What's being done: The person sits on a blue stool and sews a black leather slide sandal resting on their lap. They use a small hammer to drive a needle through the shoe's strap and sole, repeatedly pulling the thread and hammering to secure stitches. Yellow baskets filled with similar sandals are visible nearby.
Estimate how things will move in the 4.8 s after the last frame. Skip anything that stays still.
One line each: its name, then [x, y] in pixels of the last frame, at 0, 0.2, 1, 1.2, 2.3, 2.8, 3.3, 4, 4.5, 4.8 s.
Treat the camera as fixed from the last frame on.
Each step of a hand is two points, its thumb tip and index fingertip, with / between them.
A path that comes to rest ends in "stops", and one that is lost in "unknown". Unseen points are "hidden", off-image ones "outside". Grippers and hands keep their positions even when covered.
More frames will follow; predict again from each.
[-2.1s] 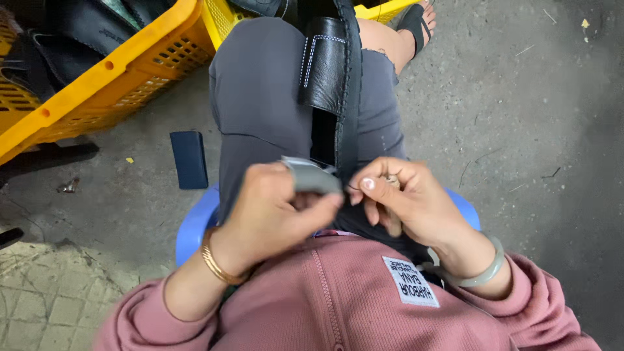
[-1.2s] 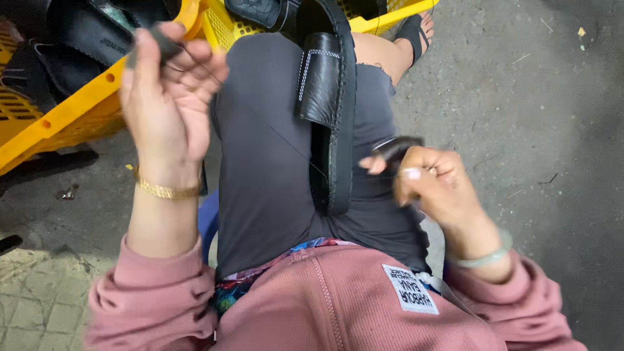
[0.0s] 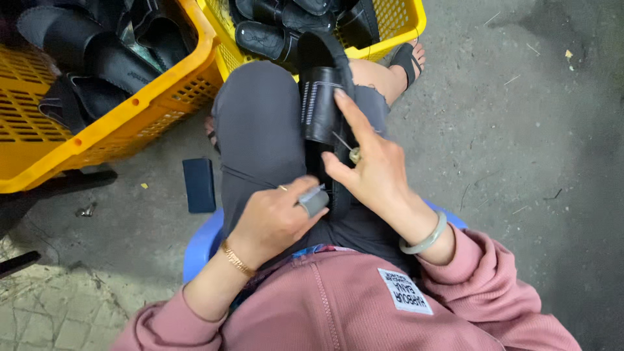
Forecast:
black leather slide sandal: [326, 122] [342, 128] [327, 157] [325, 156] [334, 151] stops
wooden-handled stitching awl: [355, 154] [365, 170] [388, 202] [382, 225] [369, 221] [371, 225] [413, 228] [393, 216] [426, 231] [493, 183]
black sewing thread: hidden hidden hidden [317, 226] [331, 221] [329, 213] [328, 212] [326, 212] [358, 209] [398, 194]
left hand: [317, 204]/[311, 196] [276, 222]/[256, 227] [236, 243]/[235, 232] [270, 231]/[266, 210] [343, 248]/[319, 206] [323, 239]/[322, 237] [334, 230]/[343, 200] [297, 214]/[270, 207] [330, 245]/[338, 219] [311, 243]/[290, 240]
right hand: [330, 157]/[340, 93] [340, 170]/[359, 112] [387, 215]/[374, 195] [378, 243]/[351, 219] [360, 237]/[354, 217] [362, 232]/[361, 211] [411, 243]/[373, 209] [368, 250]/[383, 228] [410, 240]/[390, 212] [463, 194]/[455, 175]

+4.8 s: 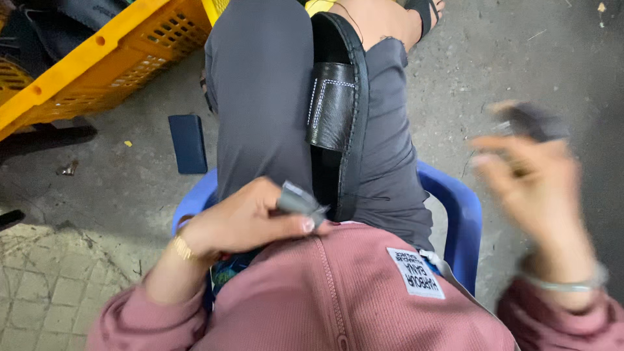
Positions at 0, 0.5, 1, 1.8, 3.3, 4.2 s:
black leather slide sandal: [338, 117] [333, 116] [344, 114] [341, 128] [332, 130] [335, 123]
wooden-handled stitching awl: [517, 156] [437, 197] [508, 133] outside [362, 97] [401, 207]
black sewing thread: [409, 166] [289, 154] hidden hidden hidden [235, 184]
left hand: [310, 219]/[287, 215] [184, 84]/[227, 98] [284, 193]/[277, 203] [363, 152]/[355, 91] [330, 214]/[309, 207] [352, 226]/[334, 162]
right hand: [481, 167]/[475, 145] [414, 199]/[429, 224] [451, 119]/[448, 139] outside [328, 106]/[328, 49] [399, 226]/[365, 196]

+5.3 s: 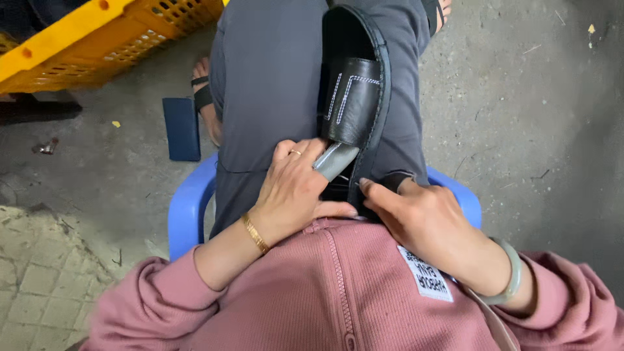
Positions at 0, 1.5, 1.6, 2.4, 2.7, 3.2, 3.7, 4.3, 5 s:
wooden-handled stitching awl: [386, 193] [447, 232] [455, 221] [400, 213] [515, 158] [426, 186] [442, 191] [411, 194] [408, 192]
black sewing thread: [336, 185] [384, 201] [384, 194] hidden hidden hidden hidden [336, 183] [244, 168]
left hand: [357, 218]/[352, 151] [343, 187]/[339, 176] [343, 187]/[333, 182] [377, 261]/[378, 256] [327, 190]/[323, 171] [237, 132]/[263, 138] [331, 173]/[337, 133] [292, 189]/[285, 155] [359, 214]/[331, 171]
right hand: [372, 208]/[363, 185] [439, 239]/[421, 238] [440, 225]/[426, 231] [380, 224]/[348, 202] [483, 173]/[487, 143] [396, 196]/[403, 195] [398, 193]/[415, 209] [403, 217]/[376, 183] [400, 221]/[374, 179]

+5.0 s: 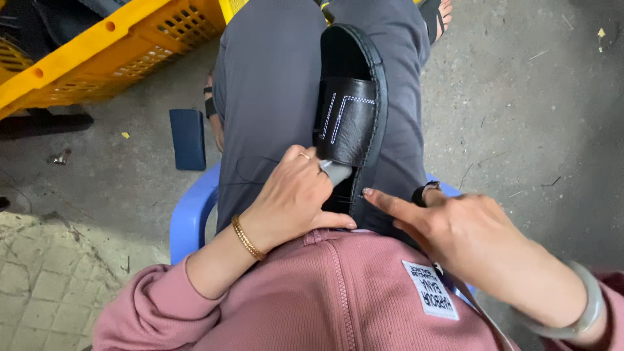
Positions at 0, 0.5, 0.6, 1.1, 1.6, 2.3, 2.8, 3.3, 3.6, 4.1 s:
black leather slide sandal: [351, 127] [351, 128] [350, 131] [351, 127] [352, 126] [352, 129] [354, 126] [353, 126] [370, 120] [350, 129]
wooden-handled stitching awl: [406, 206] [390, 203] [390, 208] [393, 209] [505, 250] [407, 219] [525, 157] [405, 193] [429, 196] [404, 181]
black sewing thread: [244, 182] [343, 190] [346, 193] [345, 192] [400, 211] [351, 206] [452, 148] [333, 181] [347, 172] hidden
left hand: [357, 227]/[329, 184] [358, 226]/[328, 183] [353, 226]/[334, 185] [342, 206]/[344, 186] [353, 200]/[366, 177] [335, 209]/[315, 210] [331, 195]/[339, 173] [296, 159]/[272, 158] [274, 181]/[279, 191] [327, 199]/[316, 206]
right hand: [397, 234]/[371, 192] [377, 216]/[378, 200] [377, 222]/[385, 207] [376, 216]/[367, 182] [467, 258]/[439, 205] [368, 220]/[370, 217] [491, 163]/[499, 130] [378, 186]/[377, 187] [389, 194]/[394, 206] [376, 163]/[379, 188]

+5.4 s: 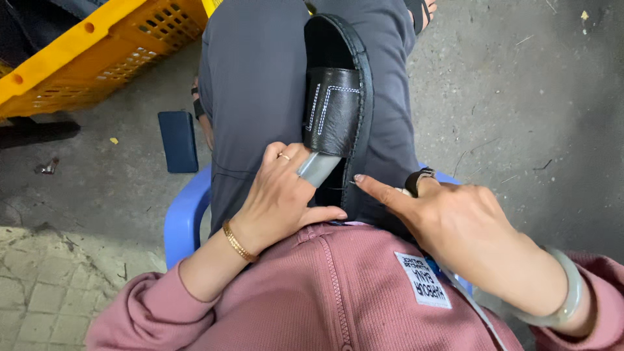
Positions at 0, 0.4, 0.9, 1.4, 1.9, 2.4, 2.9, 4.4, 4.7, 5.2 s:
wooden-handled stitching awl: [402, 193] [384, 186] [387, 195] [392, 191] [399, 199] [433, 232] [395, 203] [405, 172] [421, 174] [394, 169]
black sewing thread: [330, 190] [331, 180] [340, 179] [238, 160] [241, 161] [379, 202] [339, 187] hidden [338, 174] hidden
left hand: [351, 215]/[333, 158] [351, 212]/[342, 153] [338, 232]/[340, 226] [323, 197]/[326, 173] [332, 200]/[344, 174] [327, 182]/[355, 170] [326, 195]/[306, 203] [255, 134]/[225, 159] [273, 195]/[270, 207] [330, 188]/[310, 195]
right hand: [404, 212]/[366, 181] [373, 200]/[362, 176] [372, 201]/[363, 159] [378, 201]/[360, 158] [394, 205]/[361, 170] [433, 243]/[399, 205] [358, 203]/[360, 203] [377, 166]/[375, 166] [387, 169]/[386, 191] [371, 152]/[369, 183]

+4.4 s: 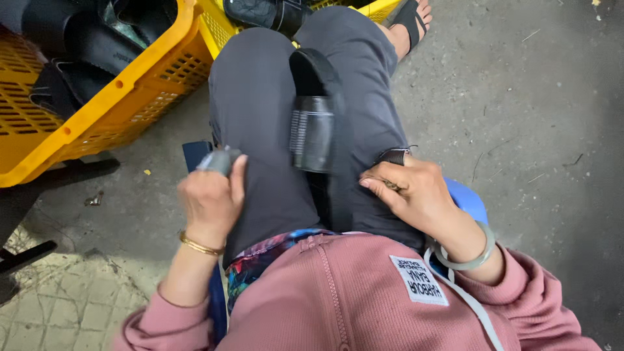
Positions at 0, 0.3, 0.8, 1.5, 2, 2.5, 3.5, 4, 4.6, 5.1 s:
black leather slide sandal: [320, 139] [320, 138] [324, 141] [316, 153] [318, 156] [338, 169] [315, 146] [320, 144] stops
wooden-handled stitching awl: [392, 185] [397, 187] [379, 183] [384, 103] [343, 111] [363, 133] [369, 245] [392, 212] [397, 208] [397, 211]
black sewing thread: hidden [318, 193] hidden hidden hidden hidden [258, 212] [304, 206] [325, 210] [327, 203]
left hand: [255, 162]/[231, 186] [257, 216]/[260, 227] [326, 204]/[309, 212] [139, 174]/[157, 176] [333, 211]/[330, 193] [187, 220]/[179, 235] [330, 248]/[332, 245] [255, 208]/[251, 204] [346, 231]/[321, 183] [346, 232]/[318, 184]
right hand: [365, 181]/[363, 181] [365, 185]/[368, 204] [356, 170]/[358, 198] [357, 109]/[349, 86] [318, 114]/[307, 86] [335, 132]/[327, 119] [363, 258]/[371, 241] [393, 226]/[361, 201] [395, 224]/[366, 195] [396, 225]/[366, 198]

